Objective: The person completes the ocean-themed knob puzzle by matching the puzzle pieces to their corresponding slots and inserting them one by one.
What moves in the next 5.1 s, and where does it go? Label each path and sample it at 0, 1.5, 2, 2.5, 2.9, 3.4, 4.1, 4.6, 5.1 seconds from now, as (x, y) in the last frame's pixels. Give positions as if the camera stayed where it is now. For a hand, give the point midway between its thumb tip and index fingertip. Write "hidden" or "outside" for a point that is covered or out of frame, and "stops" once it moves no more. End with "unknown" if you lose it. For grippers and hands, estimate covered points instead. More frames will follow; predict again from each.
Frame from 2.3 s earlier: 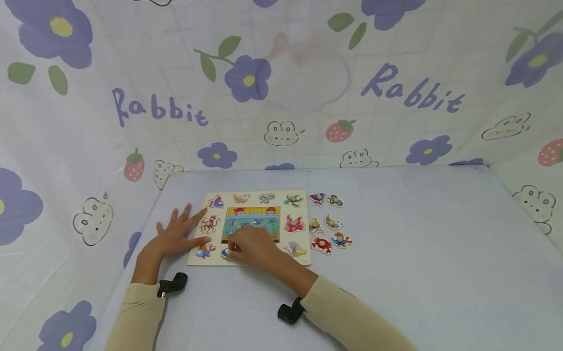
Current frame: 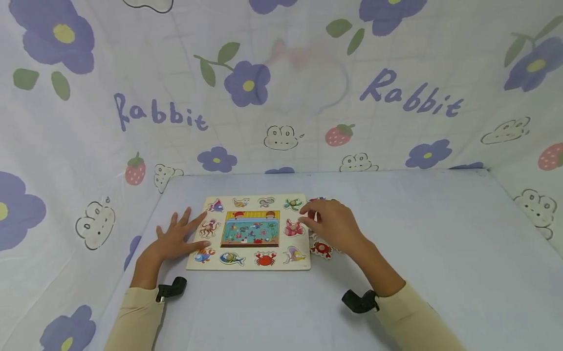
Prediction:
gray eel puzzle piece: hidden (336, 204) (336, 204) (337, 204) (336, 204) (334, 206) (332, 203) (322, 200) (294, 200)
right hand: (303, 215) (334, 198) (335, 201) (335, 202) (335, 203) (335, 202) (333, 201) (324, 198) (299, 198)

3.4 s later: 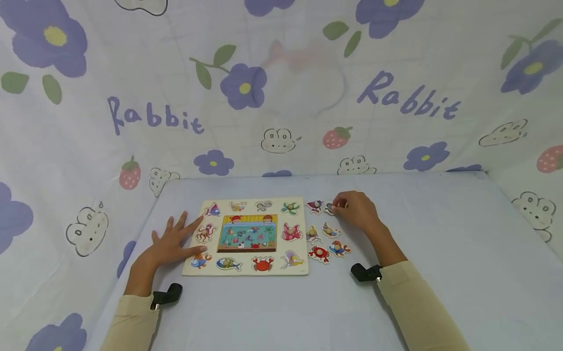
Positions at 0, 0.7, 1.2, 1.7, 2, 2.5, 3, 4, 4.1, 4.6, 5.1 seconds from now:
gray eel puzzle piece: (333, 209) (330, 207) (320, 203) (292, 203) (277, 204) (265, 205) stops
right hand: (333, 205) (331, 204) (322, 202) (297, 201) (283, 202) (272, 201) (268, 203) (267, 203) (267, 204) (271, 201) (292, 204)

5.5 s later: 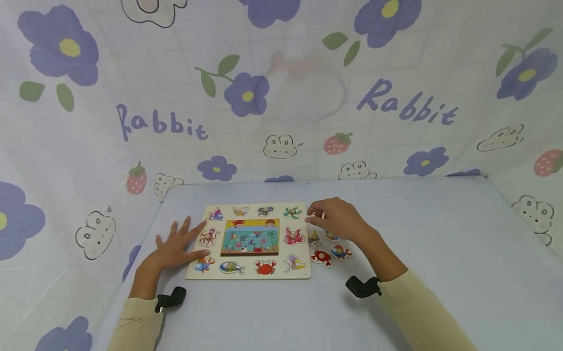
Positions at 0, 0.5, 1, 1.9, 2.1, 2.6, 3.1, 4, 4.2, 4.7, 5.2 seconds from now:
yellowish sea creature puzzle piece: (332, 236) (332, 236) (332, 234) (331, 233) (331, 232) (331, 232) (328, 229) (302, 221) (289, 218) (258, 215) (243, 213)
right hand: (309, 215) (323, 223) (329, 227) (331, 230) (332, 228) (332, 228) (330, 224) (305, 219) (294, 217) (266, 214) (251, 211)

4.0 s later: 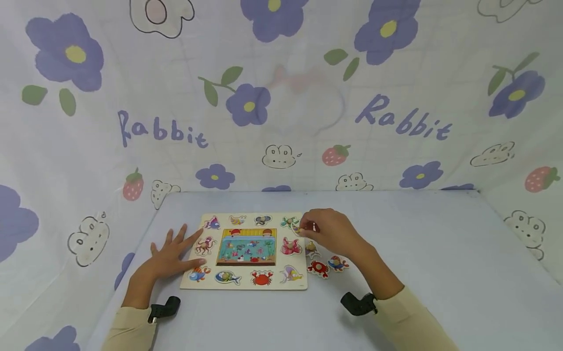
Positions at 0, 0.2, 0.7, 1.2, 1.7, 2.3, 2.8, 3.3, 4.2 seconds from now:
yellowish sea creature puzzle piece: (300, 230) (287, 227) (256, 224) (240, 221) stops
right hand: (303, 229) (292, 226) (264, 223) (249, 219) (244, 218) (243, 218) (242, 217) (241, 214) (262, 231)

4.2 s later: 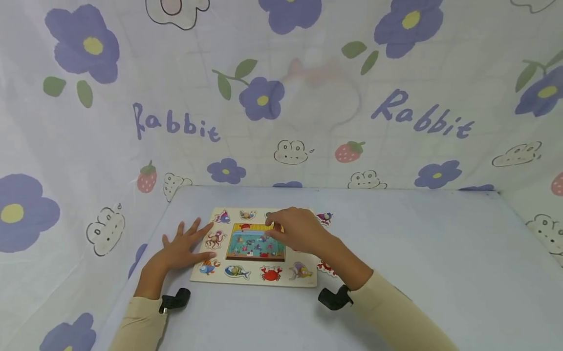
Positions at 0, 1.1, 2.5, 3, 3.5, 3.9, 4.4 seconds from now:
red crab puzzle piece: (325, 267) (325, 267) (330, 268) (330, 267) (326, 263) (317, 260) (302, 260)
right hand: (272, 227) (317, 236) (329, 260) (329, 260) (328, 253) (318, 251) (307, 253)

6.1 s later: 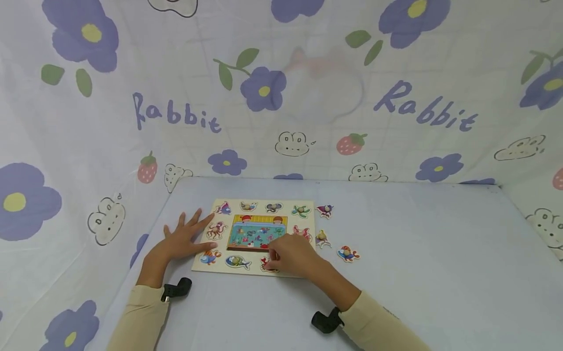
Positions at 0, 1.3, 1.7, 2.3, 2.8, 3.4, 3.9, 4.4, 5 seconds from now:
right hand: (276, 258) (277, 258) (293, 233) (336, 231) (345, 242) (347, 248) (345, 248) (342, 246) (338, 244)

